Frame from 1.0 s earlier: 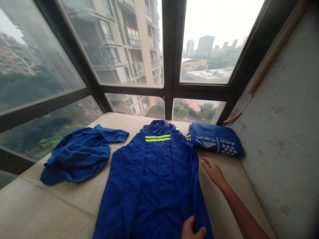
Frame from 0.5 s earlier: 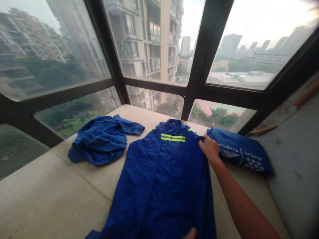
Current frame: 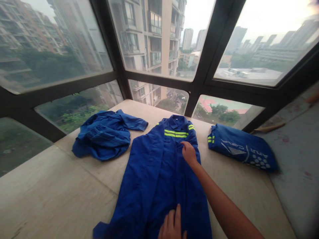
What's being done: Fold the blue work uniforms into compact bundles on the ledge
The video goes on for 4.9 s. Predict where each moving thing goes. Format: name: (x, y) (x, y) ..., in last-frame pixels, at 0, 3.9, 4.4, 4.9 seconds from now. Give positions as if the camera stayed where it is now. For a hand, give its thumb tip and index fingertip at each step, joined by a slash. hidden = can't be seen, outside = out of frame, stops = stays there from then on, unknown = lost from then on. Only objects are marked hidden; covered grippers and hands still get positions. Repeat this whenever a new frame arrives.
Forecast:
blue work jacket with reflective stripes and white logo: (167, 179) (190, 171) (191, 176) (193, 179)
right hand: (184, 147)/(179, 143) (185, 137)/(183, 134) (180, 134)/(179, 135) (188, 154)/(185, 151)

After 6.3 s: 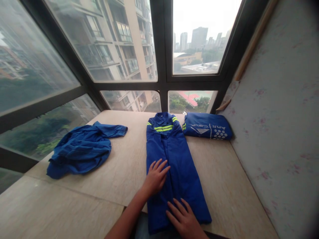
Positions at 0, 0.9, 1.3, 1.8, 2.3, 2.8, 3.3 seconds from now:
blue work jacket with reflective stripes and white logo: (172, 171) (161, 150) (163, 150) (164, 152) (165, 150) (163, 148) (163, 151)
left hand: (163, 176)/(170, 168) (144, 159)/(146, 161) (150, 162)/(148, 161) (150, 159)/(147, 159) (145, 154)/(144, 151) (154, 142)/(152, 136) (155, 144)/(153, 138)
right hand: (174, 219)/(166, 213) (167, 137)/(168, 132) (187, 147)/(185, 145) (185, 151)/(185, 152) (181, 140)/(181, 135) (170, 138)/(169, 133) (170, 140)/(169, 134)

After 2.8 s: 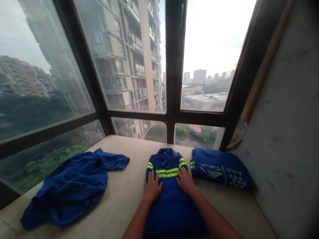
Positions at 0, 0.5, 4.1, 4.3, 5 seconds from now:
blue work jacket with reflective stripes and white logo: (169, 193) (170, 198) (191, 221) (207, 182) (222, 165)
left hand: (160, 183)/(158, 174) (161, 186)/(159, 176) (155, 217)/(155, 208) (175, 175)/(173, 169) (174, 204)/(174, 194)
right hand: (178, 178)/(178, 170) (178, 181)/(177, 173) (237, 232)/(233, 221) (258, 193)/(254, 184) (221, 212)/(218, 200)

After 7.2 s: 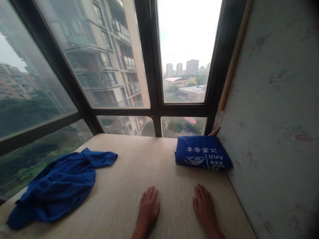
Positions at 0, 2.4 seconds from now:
crumpled blue work jacket: (57, 186) (123, 192)
right hand: (195, 199)/(194, 189) (190, 193)/(190, 191)

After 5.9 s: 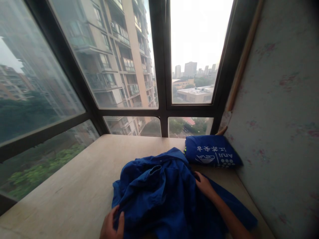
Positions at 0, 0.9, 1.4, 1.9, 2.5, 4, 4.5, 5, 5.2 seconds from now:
crumpled blue work jacket: (162, 198) (163, 199) (162, 193) (160, 196) (163, 183) (163, 195) (166, 197) stops
left hand: (122, 213)/(120, 207) (147, 190)/(144, 182) (152, 221)/(159, 196) outside/(151, 227) (144, 158)/(144, 156) (146, 173)/(142, 175) (124, 187)/(130, 182) (138, 189)/(138, 188) (140, 188)/(140, 180)
right hand: (194, 177)/(193, 173) (197, 174)/(193, 173) (184, 161)/(182, 159) (182, 155)/(180, 154) (186, 160)/(183, 155) (191, 165)/(189, 164) (192, 163)/(190, 162) (191, 164)/(190, 164) (188, 164)/(188, 163)

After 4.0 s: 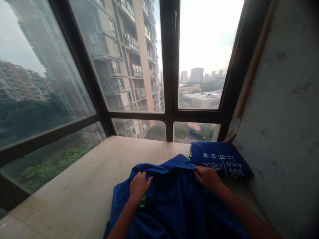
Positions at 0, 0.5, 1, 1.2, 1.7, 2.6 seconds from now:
left hand: (151, 177)/(146, 179) (128, 190)/(134, 185) (142, 193)/(142, 192) (144, 192)/(143, 184) (142, 194)/(146, 192) (144, 193)/(146, 192)

